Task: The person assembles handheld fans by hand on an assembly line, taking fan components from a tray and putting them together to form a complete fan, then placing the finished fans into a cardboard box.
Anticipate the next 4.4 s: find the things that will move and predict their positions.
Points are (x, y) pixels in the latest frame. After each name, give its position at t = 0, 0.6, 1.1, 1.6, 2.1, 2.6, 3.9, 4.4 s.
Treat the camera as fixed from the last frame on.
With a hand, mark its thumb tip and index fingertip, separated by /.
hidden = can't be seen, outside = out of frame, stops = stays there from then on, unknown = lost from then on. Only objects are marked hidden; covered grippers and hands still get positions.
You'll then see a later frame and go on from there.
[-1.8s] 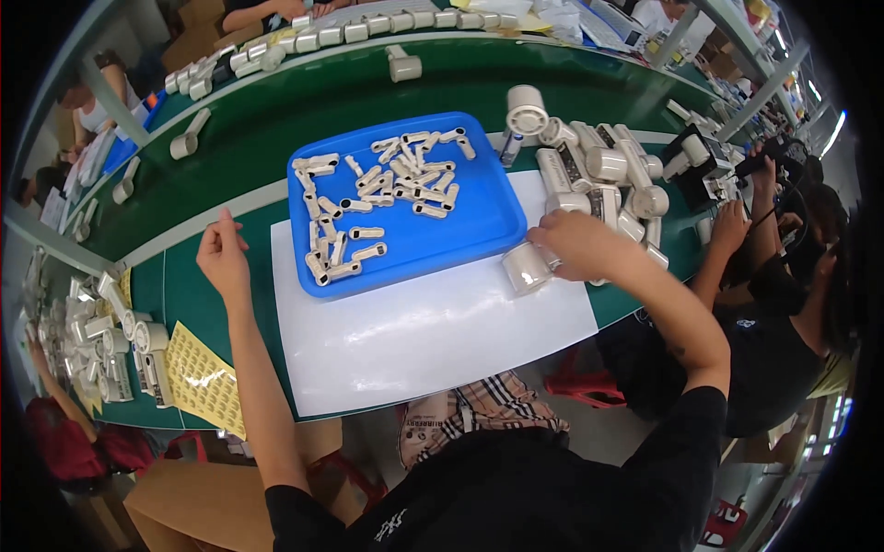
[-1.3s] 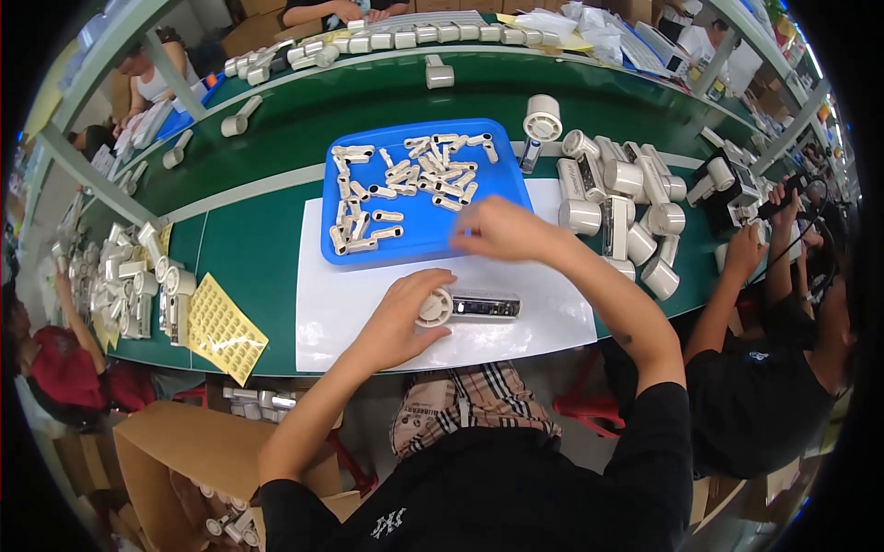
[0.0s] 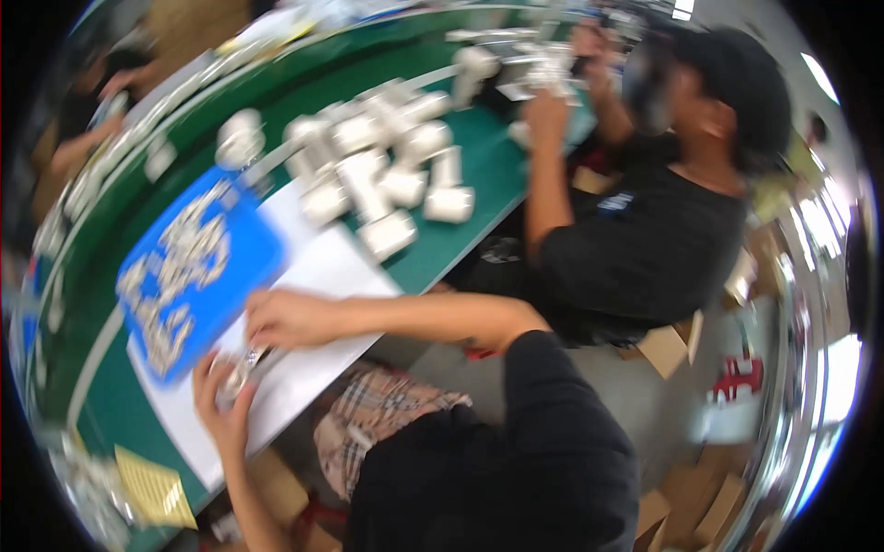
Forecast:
white handheld fan: (243, 373) (250, 355) (245, 353) (245, 352) (250, 358) (244, 361) (125, 348) (164, 141)
small white cover piece: (257, 353) (268, 332) (275, 319) (274, 322) (281, 331) (274, 332) (165, 293) hidden
left hand: (250, 389)/(228, 367) (274, 372)/(241, 345) (275, 369)/(236, 345) (274, 366)/(235, 341) (279, 361)/(262, 331) (275, 355)/(263, 332) (176, 309)/(165, 287) (122, 327)/(134, 338)
right hand: (261, 348)/(256, 344) (286, 333)/(265, 324) (290, 324)/(272, 314) (292, 320)/(271, 311) (299, 330)/(279, 324) (292, 328)/(283, 322) (248, 358)/(189, 301) (210, 144)/(198, 125)

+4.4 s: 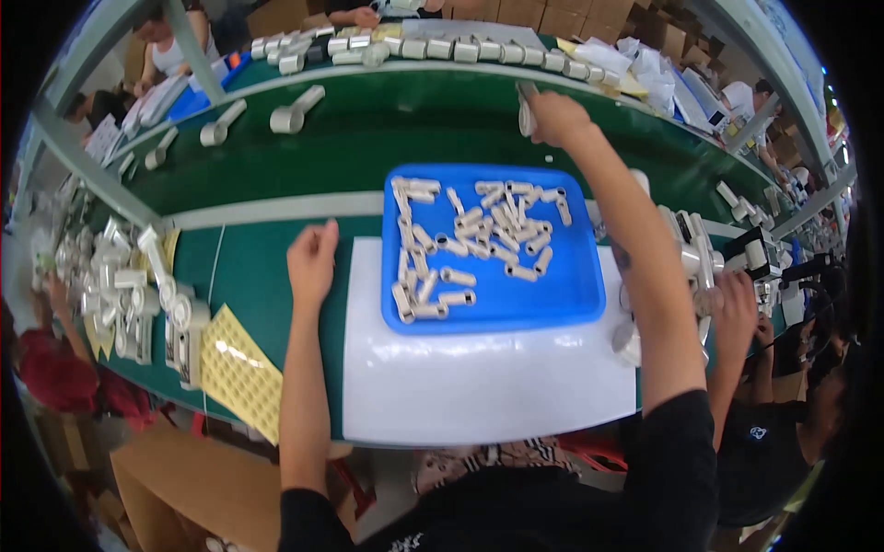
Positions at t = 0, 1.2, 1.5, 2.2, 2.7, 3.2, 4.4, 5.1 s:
white handheld fan: (528, 110) (557, 149) stops
white handheld fan: (628, 341) (630, 332) (565, 385) (508, 378) (504, 373) (507, 377) (521, 371) (516, 396)
left hand: (332, 224)/(334, 241) (419, 318)/(411, 321) (547, 424)/(548, 367) (502, 399)/(491, 346) (495, 400)/(479, 362) (500, 398)/(486, 359) (505, 382)/(516, 331) (507, 378)/(515, 315)
right hand: (540, 141)/(535, 111) (657, 332)/(642, 307) (573, 383)/(580, 370) (535, 374)/(536, 358) (547, 380)/(535, 374) (541, 371)/(531, 360) (546, 368)/(542, 347) (549, 358)/(540, 346)

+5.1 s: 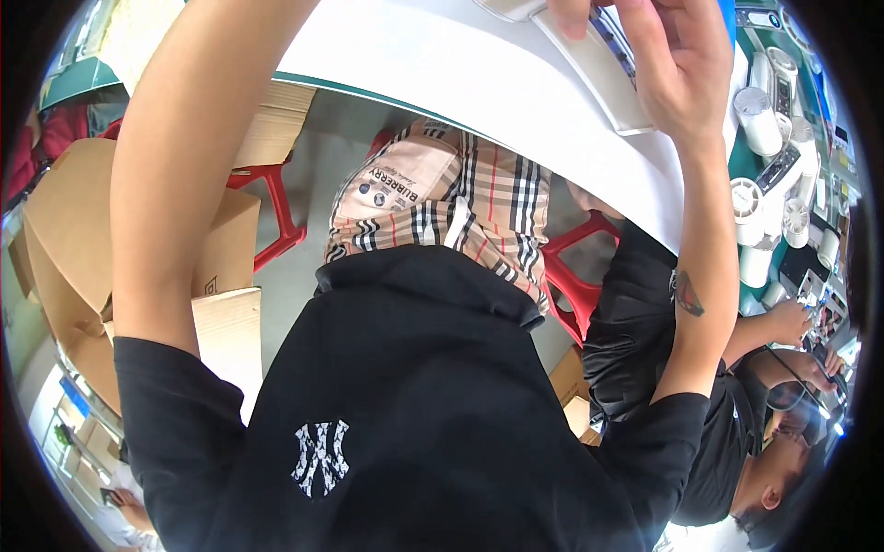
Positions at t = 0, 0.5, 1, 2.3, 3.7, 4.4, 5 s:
white handheld fan: (587, 55) (587, 60) (590, 33) outside (570, 52) hidden hidden
small white cover piece: hidden hidden (619, 33) hidden (596, 47) hidden hidden
left hand: (576, 25)/outside (569, 24)/outside (569, 42)/outside (502, 16)/outside (558, 75)/(565, 21) unknown
right hand: (691, 21)/outside (701, 23)/outside (635, 62)/(637, 30) (563, 36)/(563, 26) (581, 94)/(611, 23) unknown

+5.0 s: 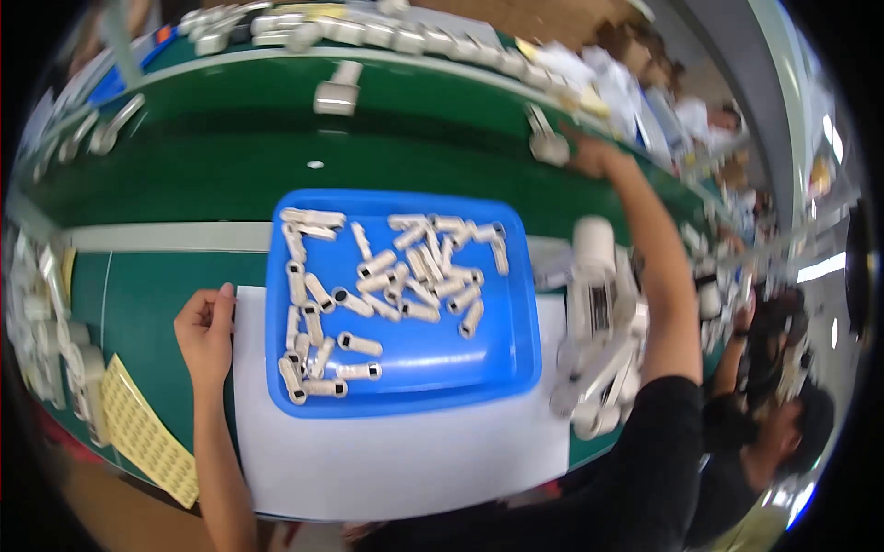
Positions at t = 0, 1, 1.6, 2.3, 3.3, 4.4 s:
white handheld fan: (590, 377) (460, 400) (423, 414) (431, 410) (433, 425) (425, 423)
small white cover piece: (471, 319) (471, 319) (455, 304) (468, 426) (479, 392) (470, 438)
left hand: (225, 286)/(230, 304) (460, 488)/(460, 437) (411, 468)/(408, 421) (418, 465)/(393, 415) (427, 483)/(424, 441) (431, 482)/(423, 449)
right hand: (568, 166)/(559, 120) (540, 445)/(558, 421) (469, 313)/(456, 301) (488, 436)/(468, 422) (489, 409)/(490, 391) (482, 448)/(474, 438)

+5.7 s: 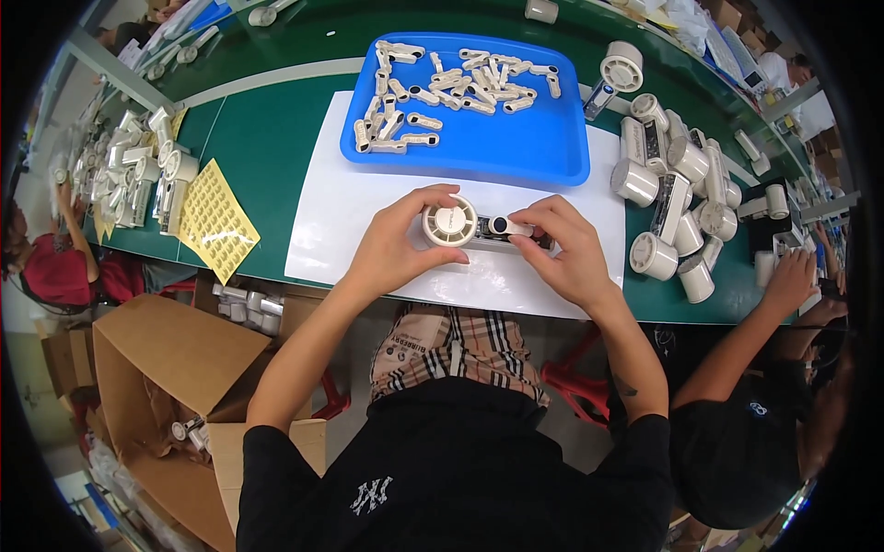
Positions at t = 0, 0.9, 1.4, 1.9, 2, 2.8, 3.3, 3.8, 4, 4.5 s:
white handheld fan: (478, 228) (447, 221) (456, 233) (494, 265) (490, 265) (662, 59) (638, 37) (620, 23) stops
white handheld fan: hidden hidden (639, 212) (639, 212) (639, 212) (639, 212) (639, 212) (639, 212) (639, 212) (598, 236)
small white cover piece: hidden hidden hidden (488, 242) (485, 242) (684, 86) hidden hidden hidden hidden
left hand: (466, 261)/(451, 209) (440, 232)/(457, 202) (437, 254)/(442, 234) (471, 263)/(482, 226) (470, 262)/(480, 226) (595, 130)/(582, 70) (319, 100)/(319, 123) (303, 96)/(307, 121) (311, 89)/(313, 115) (458, 226)/(457, 134)

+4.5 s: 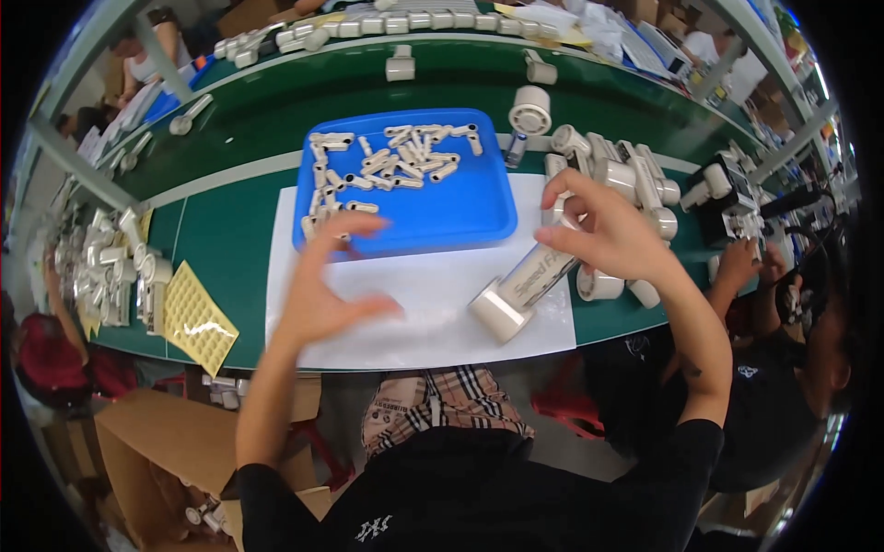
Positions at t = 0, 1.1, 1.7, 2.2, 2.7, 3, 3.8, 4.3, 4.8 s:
white handheld fan: (526, 284) (423, 285) (423, 285) (428, 286) (426, 288) (428, 287) (426, 285) (434, 283) (431, 278)
small white cover piece: hidden (448, 225) (456, 263) (457, 266) (456, 270) (456, 271) (444, 277) (439, 278) (436, 271)
left hand: (398, 307)/(380, 229) (403, 323)/(391, 271) (406, 321)/(402, 277) (407, 320)/(410, 289) (406, 321)/(408, 285) (408, 322)/(409, 285) (411, 315)/(410, 263) (422, 299)/(427, 270) (420, 292)/(424, 266)
right hand: (543, 239)/(560, 221) (462, 228)/(452, 217) (464, 276)/(452, 260) (468, 276)/(455, 260) (468, 282)/(450, 259) (469, 284)/(451, 261) (462, 286)/(448, 267) (454, 288)/(442, 274) (452, 278)/(441, 270)

